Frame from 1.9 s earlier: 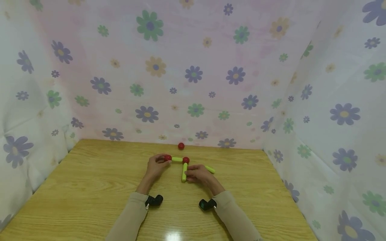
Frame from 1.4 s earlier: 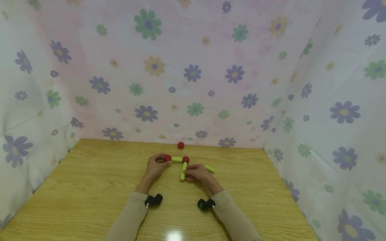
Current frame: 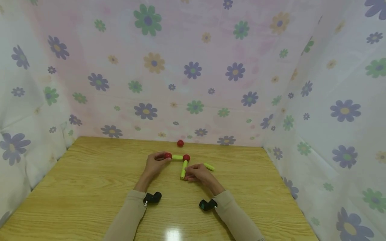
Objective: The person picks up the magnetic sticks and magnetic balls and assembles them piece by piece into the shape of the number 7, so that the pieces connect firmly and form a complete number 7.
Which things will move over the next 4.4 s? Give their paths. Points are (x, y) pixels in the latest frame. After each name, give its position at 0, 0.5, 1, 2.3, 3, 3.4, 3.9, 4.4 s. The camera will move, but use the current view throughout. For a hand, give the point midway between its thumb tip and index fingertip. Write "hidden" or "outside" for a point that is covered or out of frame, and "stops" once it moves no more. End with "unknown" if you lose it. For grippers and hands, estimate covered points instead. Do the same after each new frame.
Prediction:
short lime-green magnetic stick: (209, 167) (209, 167) (209, 167) (209, 167) (206, 170) (196, 179) (186, 189) (185, 186)
right hand: (188, 171) (190, 172) (194, 168) (213, 162) (208, 172) (199, 182) (189, 192) (188, 188)

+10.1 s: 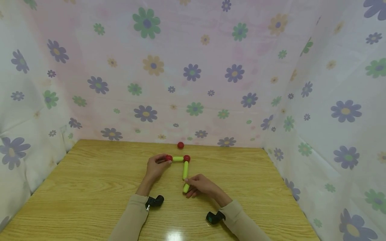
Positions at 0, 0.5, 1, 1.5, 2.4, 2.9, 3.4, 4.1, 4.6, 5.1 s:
red magnetic ball: (169, 158) (169, 158) (169, 158) (169, 158) (170, 158) (172, 160) (178, 158) stops
red magnetic ball: (187, 159) (187, 159) (187, 159) (187, 159) (187, 159) (190, 160) (196, 159) stops
short lime-green magnetic stick: (178, 159) (178, 159) (178, 159) (178, 159) (178, 159) (181, 160) (187, 159) stops
long lime-green magnetic stick: (186, 170) (186, 170) (186, 170) (186, 170) (186, 170) (188, 172) (194, 170) stops
short lime-green magnetic stick: (186, 187) (189, 186) (187, 186) (185, 185) (186, 186) (187, 187) (190, 184) (192, 182) stops
left hand: (172, 159) (172, 159) (172, 159) (172, 159) (173, 159) (174, 160) (180, 158) (176, 157) (173, 155) (173, 149)

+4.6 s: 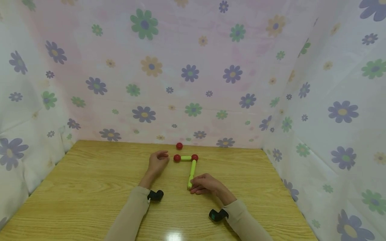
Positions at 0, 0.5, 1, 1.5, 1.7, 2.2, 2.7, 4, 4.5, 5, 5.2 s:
red magnetic ball: (179, 146) (179, 146) (179, 146) (179, 146) (179, 146) (179, 146) (179, 145) (168, 149) (164, 151) (162, 155) (163, 157)
left hand: (171, 155) (172, 150) (173, 149) (174, 148) (176, 147) (180, 145) (184, 144) (172, 147) (167, 149) (166, 153) (168, 155)

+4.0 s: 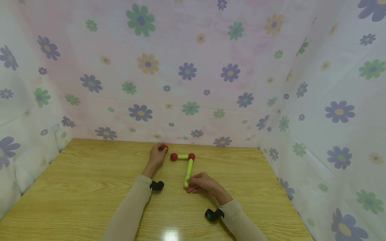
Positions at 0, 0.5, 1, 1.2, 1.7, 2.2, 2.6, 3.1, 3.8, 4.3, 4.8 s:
red magnetic ball: (165, 148) (161, 150) (159, 154) (160, 156) (162, 161) (167, 168) (171, 172) (172, 176) (173, 182) (174, 183) (175, 183)
short lime-green magnetic stick: (187, 181) (187, 181) (186, 182) (186, 181) (183, 179) (182, 176) stops
left hand: (169, 146) (164, 148) (163, 152) (165, 154) (168, 160) (172, 167) (176, 173) (178, 179) (180, 185) stops
right hand: (190, 184) (189, 184) (189, 184) (189, 183) (186, 180) (185, 178) stops

